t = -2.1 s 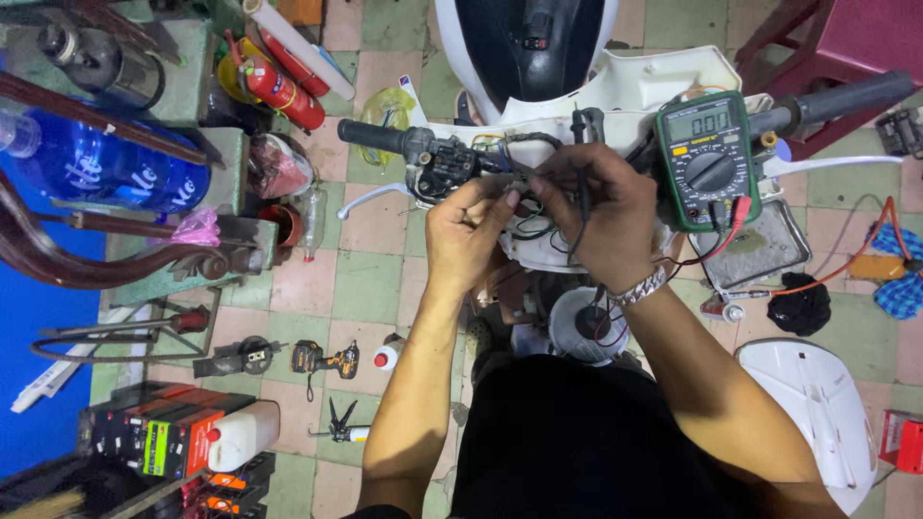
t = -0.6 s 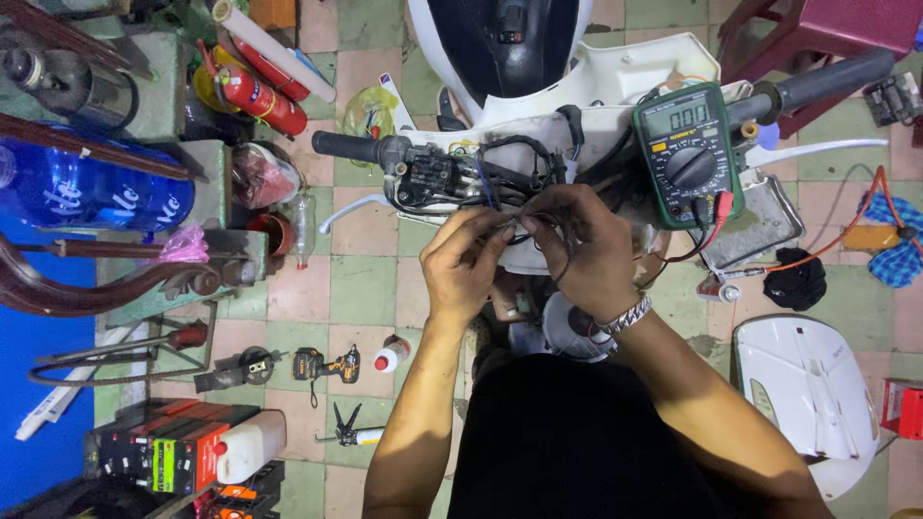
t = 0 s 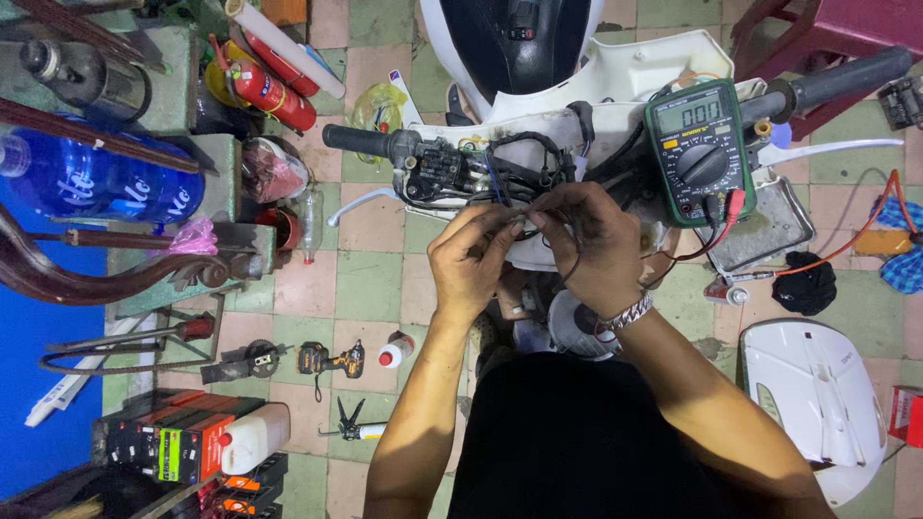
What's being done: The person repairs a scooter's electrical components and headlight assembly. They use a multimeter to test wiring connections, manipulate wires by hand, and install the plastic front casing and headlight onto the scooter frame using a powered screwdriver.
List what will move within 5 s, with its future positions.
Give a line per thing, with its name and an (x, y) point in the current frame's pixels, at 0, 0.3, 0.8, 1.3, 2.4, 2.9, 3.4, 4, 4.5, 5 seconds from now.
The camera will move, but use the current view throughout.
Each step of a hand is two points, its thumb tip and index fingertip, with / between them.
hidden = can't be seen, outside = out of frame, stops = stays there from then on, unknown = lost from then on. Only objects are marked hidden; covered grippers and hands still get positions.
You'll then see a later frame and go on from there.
black multimeter probe: (574, 228) (573, 226) (571, 229) (705, 287) (668, 322) (675, 322) (677, 321) (696, 311) (692, 295) (653, 222)
gray-sleeved wire lead with bulb socket: (506, 206) (506, 206) (511, 204) (501, 197) (544, 38) stops
black and green wire with connector: hidden hidden hidden hidden (584, 233) (590, 223) (584, 218) (575, 218) (583, 198) (583, 205)
left hand: (519, 224)/(510, 209) (519, 226)/(513, 212) (520, 224)/(511, 211) (499, 221)/(488, 204) (614, 238)/(589, 226) (600, 232)/(590, 226) (598, 205)/(586, 213) (575, 203)/(578, 218) (581, 211)/(571, 213) (583, 210)/(579, 205)
right hand: (534, 215)/(548, 203) (534, 214)/(549, 200) (531, 213)/(547, 203) (664, 282)/(671, 264) (648, 317)/(649, 304) (650, 318)/(649, 306) (648, 321)/(650, 309) (661, 309)/(663, 294) (657, 280)/(660, 259) (623, 249)/(638, 230)

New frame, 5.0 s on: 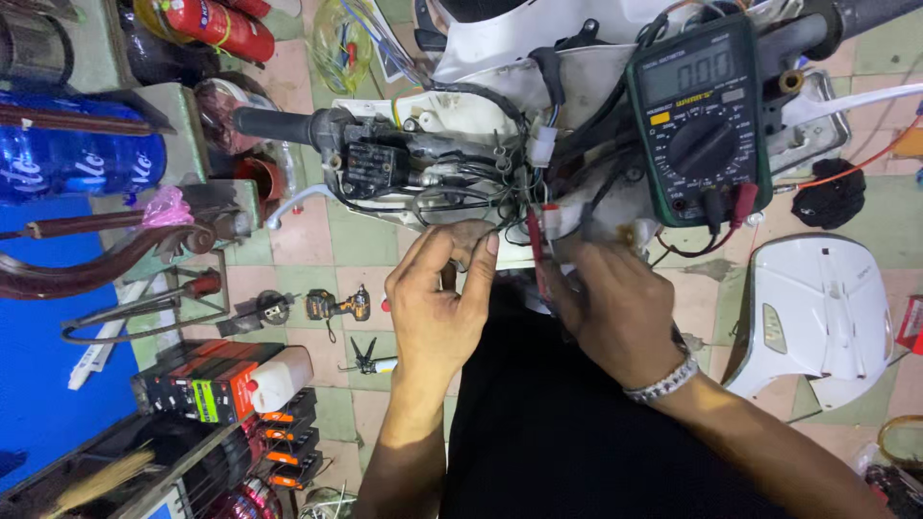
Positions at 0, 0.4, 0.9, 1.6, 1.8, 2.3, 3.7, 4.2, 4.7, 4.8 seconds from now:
green digital multimeter: (699, 124) (699, 124) (663, 114) (633, 245) (647, 242) (664, 231) (658, 222) (658, 224) (677, 222) (677, 222)
black multimeter probe: (587, 238) (588, 278) (769, 229) (760, 269) (766, 274) (790, 272) (777, 260) (781, 255) (808, 260) (806, 263)
gray-sleeved wire lead with bulb socket: (392, 50) (392, 50) (392, 50) (392, 50) (392, 50) (392, 50) (392, 50) (392, 50) (392, 50) (342, 80)
left hand: (490, 240)/(485, 234) (493, 249)/(490, 240) (736, 152)/(601, 31) (598, 156)/(561, 111) (607, 56)/(599, 38) (608, 89)/(602, 68) (629, 68)/(617, 50) (474, 117)/(462, 102) (309, 88)/(296, 60) (327, 80)/(314, 43)
right hand: (555, 269)/(566, 251) (558, 276)/(572, 266) (688, 249)/(746, 232) (714, 290)/(728, 276) (731, 291)/(742, 286) (744, 277)/(764, 274) (740, 265)/(750, 260) (754, 262)/(758, 257) (791, 242)/(773, 250) (793, 245)/(769, 252)

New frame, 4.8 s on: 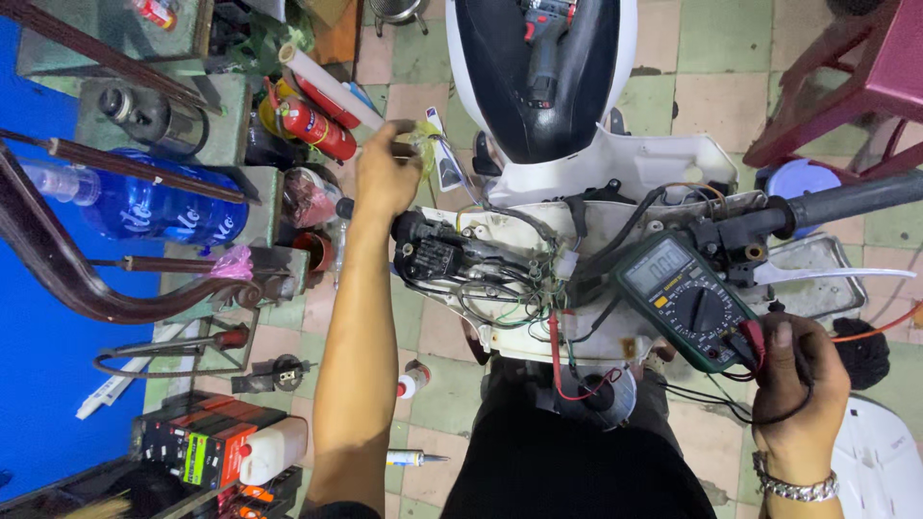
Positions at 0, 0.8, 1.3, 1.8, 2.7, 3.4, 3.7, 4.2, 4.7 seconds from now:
green digital multimeter: (687, 300) (650, 297) stops
black multimeter probe: (793, 346) (776, 461) (573, 283) (548, 260) (515, 229) (515, 237) (516, 247) (493, 259) (502, 273)
gray-sleeved wire lead with bulb socket: (444, 156) (418, 212) (439, 240) (442, 250) (446, 240) (445, 242) (445, 241) (444, 237) (437, 231)
left hand: (408, 153)/(405, 126) (426, 223)/(410, 187) (448, 260)/(448, 239) (459, 275)/(463, 256) (460, 267)/(460, 246) (458, 268)/(458, 250) (455, 263)/(453, 246) (455, 259)/(450, 240) (435, 270)/(425, 252)
right hand: (782, 329)/(763, 334) (716, 406)/(726, 368) (546, 244)/(529, 247) (515, 254)/(519, 269) (472, 235)/(472, 230) (470, 241)/(472, 234) (473, 250)/(476, 241) (465, 247)/(468, 242) (510, 263)/(494, 248)

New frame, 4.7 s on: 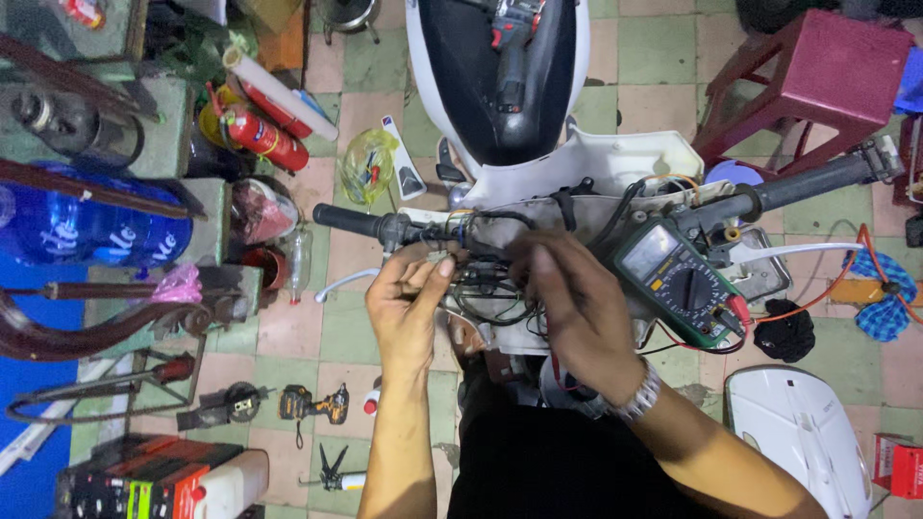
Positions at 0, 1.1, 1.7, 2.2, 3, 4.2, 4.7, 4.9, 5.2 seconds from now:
black multimeter probe: (531, 267) (853, 264) (721, 119) (700, 115) (716, 253) (669, 294) (699, 281) stops
white handlebar cover with speedometer: (591, 166) (601, 170) (591, 151) (580, 156) (579, 158) (569, 166) stops
gray-sleeved wire lead with bulb socket: (454, 231) (421, 177) stops
left hand: (449, 270)/(438, 252) (628, 140)/(632, 107) (577, 132)/(597, 107) (569, 145)/(590, 118) (553, 243)/(573, 184) (534, 283)/(563, 238) stops
right hand: (540, 256)/(519, 243) (862, 229)/(808, 215) (665, 145)/(697, 103) (641, 140)/(669, 128) (671, 266)/(673, 216) (657, 318)/(639, 293) (664, 305)/(657, 270) (666, 318)/(654, 277) (665, 295)/(654, 273)

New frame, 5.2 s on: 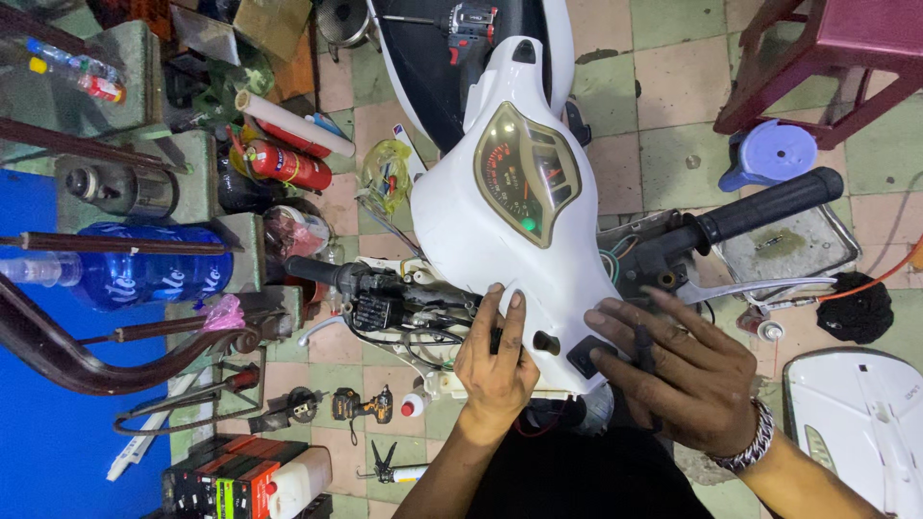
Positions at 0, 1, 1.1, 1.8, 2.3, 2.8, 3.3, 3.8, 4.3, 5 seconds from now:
black multimeter probe: (643, 350) (768, 305) (810, 287) hidden hidden hidden (662, 436) (594, 360) (584, 360) (579, 357)
white handlebar cover with speedometer: (516, 216) (522, 229) (518, 214) (528, 133) (527, 133) (541, 127) (561, 118) stops
black and green wire with connector: hidden hidden hidden hidden hidden hidden (511, 335) (527, 293) (537, 299) (537, 306)
left hand: (501, 329)/(519, 293) (506, 294)/(487, 233) (493, 266)/(476, 205) (509, 112)/(505, 112) (540, 105)/(538, 105) unknown
right hand: (616, 367)/(596, 351) (627, 371)/(633, 351) (631, 373)/(637, 353) (649, 398)/(650, 374) (660, 409)/(658, 380) (674, 433)/(667, 399) (633, 411)/(627, 387) (581, 355)/(586, 335) (561, 348)/(566, 333) (560, 348)/(562, 333)

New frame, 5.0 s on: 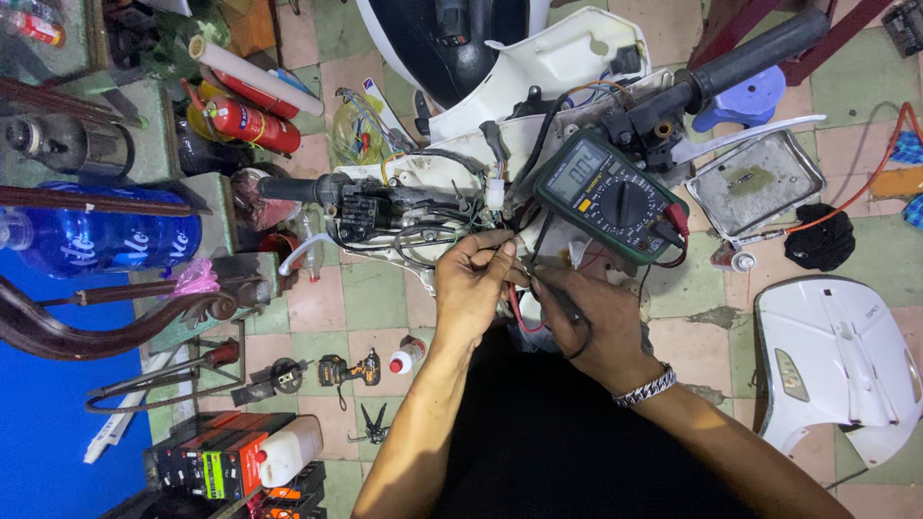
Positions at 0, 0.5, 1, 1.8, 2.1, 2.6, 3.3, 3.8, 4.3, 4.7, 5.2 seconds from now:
black multimeter probe: (558, 296) (560, 300) (557, 296) (558, 300) (558, 301) (563, 300) (557, 302) (557, 301) (586, 315) (578, 321) (574, 321)
black and green wire with connector: (516, 255) (517, 257) (515, 256) (515, 257) (515, 257) (517, 256) (514, 259) (515, 258) (518, 274) (512, 280) (512, 280)
left hand: (512, 246)/(513, 236) (512, 247)/(513, 237) (511, 244)/(513, 235) (511, 247)/(512, 237) (511, 247)/(512, 238) (512, 246)/(513, 237) (511, 247)/(514, 238) (511, 246)/(513, 237) (519, 267)/(498, 256) (511, 271)/(498, 266) (510, 273)/(499, 263)
right hand: (539, 288)/(541, 272) (538, 288)/(541, 272) (538, 288)/(539, 271) (541, 291)/(543, 273) (541, 293)/(543, 274) (542, 291)/(545, 275) (538, 292)/(540, 273) (537, 293)/(541, 276) (570, 314)/(563, 298) (563, 317)/(557, 302) (558, 317)/(553, 302)

